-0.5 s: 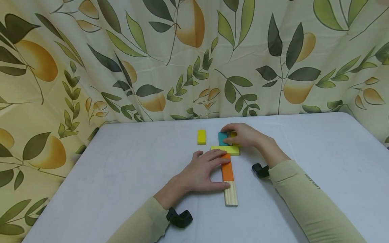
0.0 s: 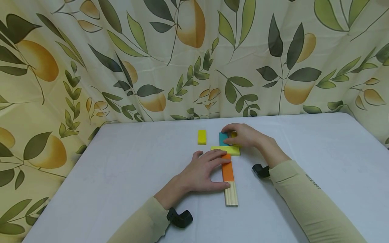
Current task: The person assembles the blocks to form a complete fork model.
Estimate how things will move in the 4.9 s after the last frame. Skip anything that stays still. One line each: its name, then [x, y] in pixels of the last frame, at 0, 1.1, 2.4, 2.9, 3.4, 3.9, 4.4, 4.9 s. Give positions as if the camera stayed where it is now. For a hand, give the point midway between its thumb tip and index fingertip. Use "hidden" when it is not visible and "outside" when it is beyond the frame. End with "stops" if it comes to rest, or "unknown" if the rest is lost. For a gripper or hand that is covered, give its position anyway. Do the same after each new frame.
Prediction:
left hand: [237, 172] [234, 165] [214, 141] [211, 138] stops

